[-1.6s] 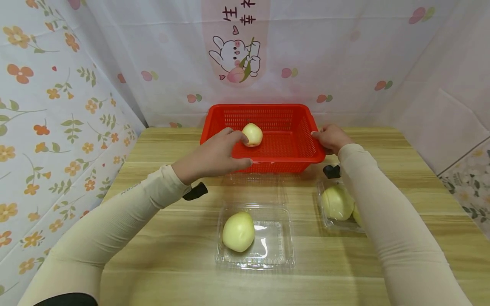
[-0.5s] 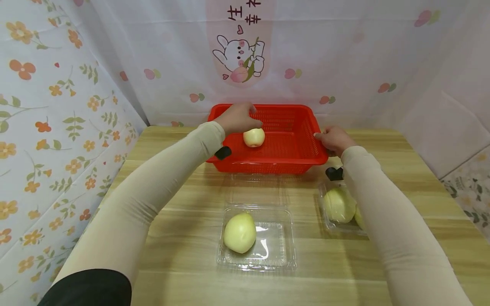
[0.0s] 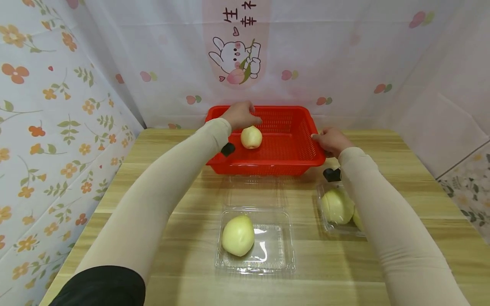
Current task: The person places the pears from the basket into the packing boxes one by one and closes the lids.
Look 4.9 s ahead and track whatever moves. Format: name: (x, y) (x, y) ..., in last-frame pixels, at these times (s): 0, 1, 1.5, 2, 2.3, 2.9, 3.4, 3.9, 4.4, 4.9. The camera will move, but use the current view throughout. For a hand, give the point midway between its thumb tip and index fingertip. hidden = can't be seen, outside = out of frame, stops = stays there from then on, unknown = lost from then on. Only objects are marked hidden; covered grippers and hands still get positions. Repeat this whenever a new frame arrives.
pale yellow pear: (251, 137) (251, 137) (251, 137) (252, 137) (252, 137) (253, 140) (252, 140) (254, 136) (260, 130) (262, 127)
left hand: (260, 118) (261, 124) (262, 130) (261, 131) (262, 133) (262, 139) (262, 141) (264, 137) (270, 130) (272, 128)

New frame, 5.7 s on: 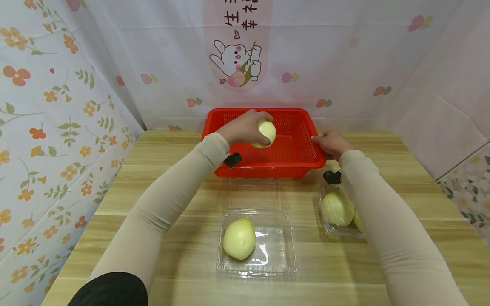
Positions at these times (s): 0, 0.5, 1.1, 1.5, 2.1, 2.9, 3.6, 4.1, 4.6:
pale yellow pear: (263, 134) (264, 140) (266, 146) (268, 152) (270, 164) (273, 190) (272, 210) (273, 228) (273, 238)
left hand: (273, 133) (273, 139) (275, 146) (276, 152) (279, 165) (282, 192) (281, 211) (282, 230) (282, 239)

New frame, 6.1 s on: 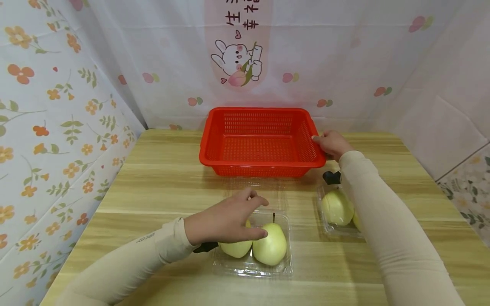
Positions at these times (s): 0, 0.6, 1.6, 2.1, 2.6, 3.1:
left hand: (269, 220) (232, 190) (225, 188) (222, 199) (225, 203) (225, 202)
right hand: (317, 141) (316, 141) (326, 139) (306, 173) (290, 195) (286, 198)

